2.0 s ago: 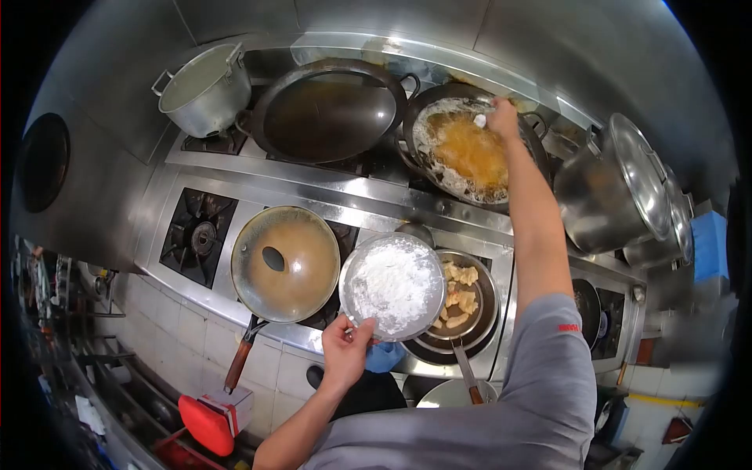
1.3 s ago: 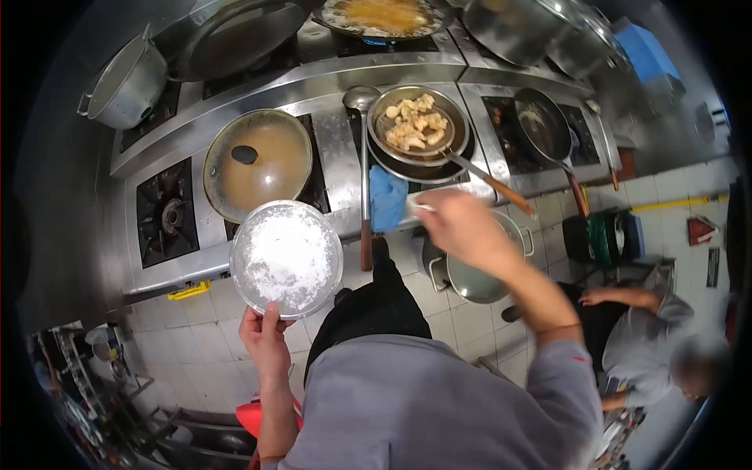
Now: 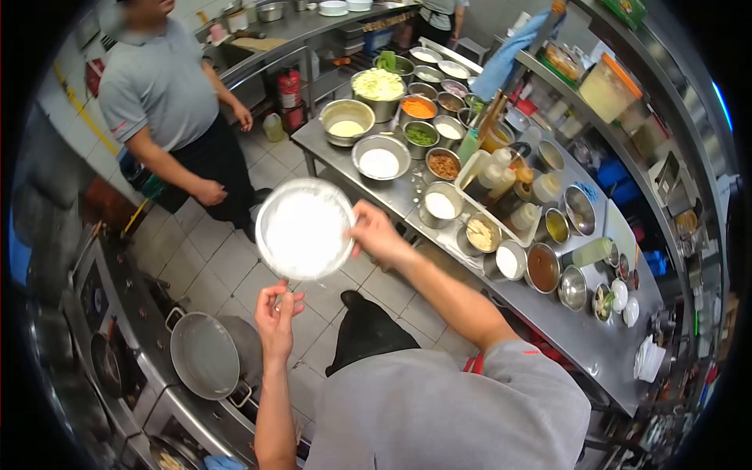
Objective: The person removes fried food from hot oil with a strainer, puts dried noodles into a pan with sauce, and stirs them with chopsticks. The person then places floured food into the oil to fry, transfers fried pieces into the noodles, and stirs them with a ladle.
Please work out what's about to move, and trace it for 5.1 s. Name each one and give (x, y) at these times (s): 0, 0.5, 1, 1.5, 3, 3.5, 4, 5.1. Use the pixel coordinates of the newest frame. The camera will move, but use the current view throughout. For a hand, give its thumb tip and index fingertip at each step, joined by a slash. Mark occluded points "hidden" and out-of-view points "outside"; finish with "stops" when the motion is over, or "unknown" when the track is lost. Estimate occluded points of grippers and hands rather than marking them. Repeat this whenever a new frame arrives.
metal plate of flour: (305, 229) (445, 68) (425, 50) hidden hidden hidden hidden hidden
mesh strainer with wooden handle: (177, 469) (177, 469) (177, 469) (177, 469) outside outside outside outside
batch of golden fried pieces: (176, 469) (176, 469) (176, 469) (176, 469) outside outside outside outside
left hand: (289, 291)/(287, 286) (294, 333)/(287, 334) (304, 387)/(304, 398) outside outside outside unknown
right hand: (345, 229)/(349, 221) (448, 76)/(449, 77) (439, 46)/(434, 47) (170, 276)/(177, 281) outside outside outside outside

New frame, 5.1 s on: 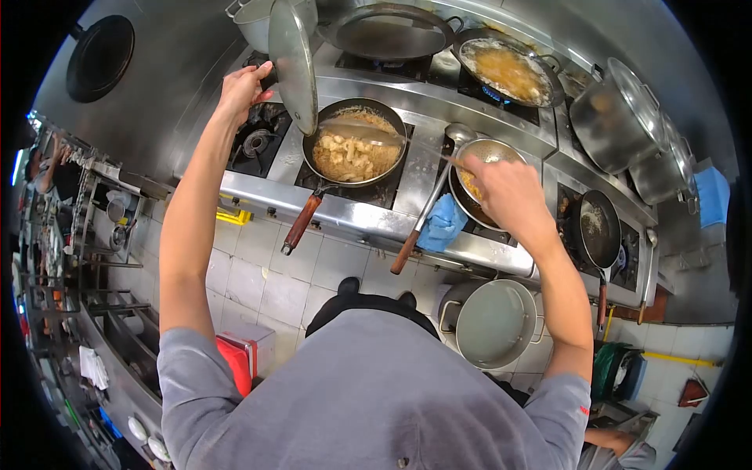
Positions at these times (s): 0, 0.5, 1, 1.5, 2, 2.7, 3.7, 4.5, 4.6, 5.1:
glass lid with black knob: (293, 66) (305, 62) (355, 120) (355, 139) (345, 103) (337, 110) (301, 102) (297, 100) (298, 100) (327, 107)
mesh strainer with wooden handle: (360, 130) (357, 127) (507, 178) (493, 175) stops
long metal ladle with wooden handle: (436, 190) (436, 190) (436, 190) (436, 190) (429, 197) (460, 366) (429, 353) (382, 170) (381, 175) (422, 190)
left hand: (269, 58)/(266, 67) (283, 55)/(270, 60) (347, 101)/(333, 94) (362, 124)/(350, 114) (341, 82)/(327, 87) (335, 88)/(317, 94) (290, 80)/(282, 88) (284, 76)/(271, 83) (285, 75)/(273, 80) (321, 83)/(307, 86)
right hand: (483, 180)/(472, 166) (464, 200)/(463, 188) (529, 272)/(517, 267) (474, 298)/(477, 292) (394, 250)/(405, 244) (441, 377)/(437, 379) (412, 394)/(401, 384) (380, 214)/(392, 205) (387, 217)/(397, 205) (403, 244)/(419, 229)

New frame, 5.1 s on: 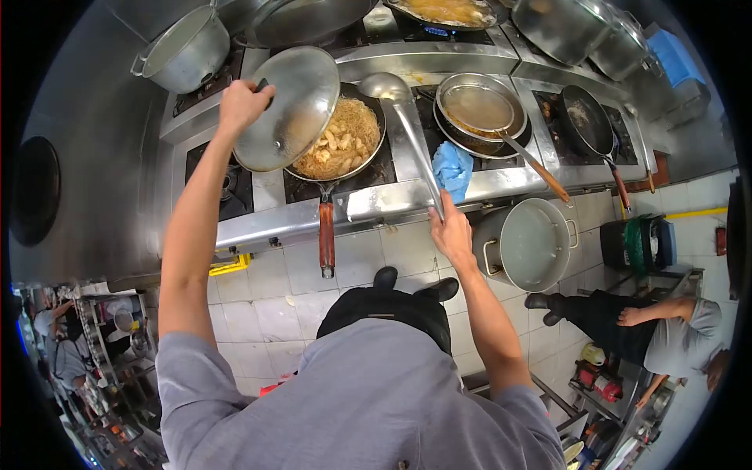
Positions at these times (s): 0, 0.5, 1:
glass lid with black knob: (287, 109) (330, 129) (325, 127)
left hand: (273, 86)/(257, 97) (334, 108)/(317, 106) (286, 223)/(282, 231)
right hand: (432, 210)/(440, 188) (440, 204)/(454, 184) (460, 366)/(475, 363)

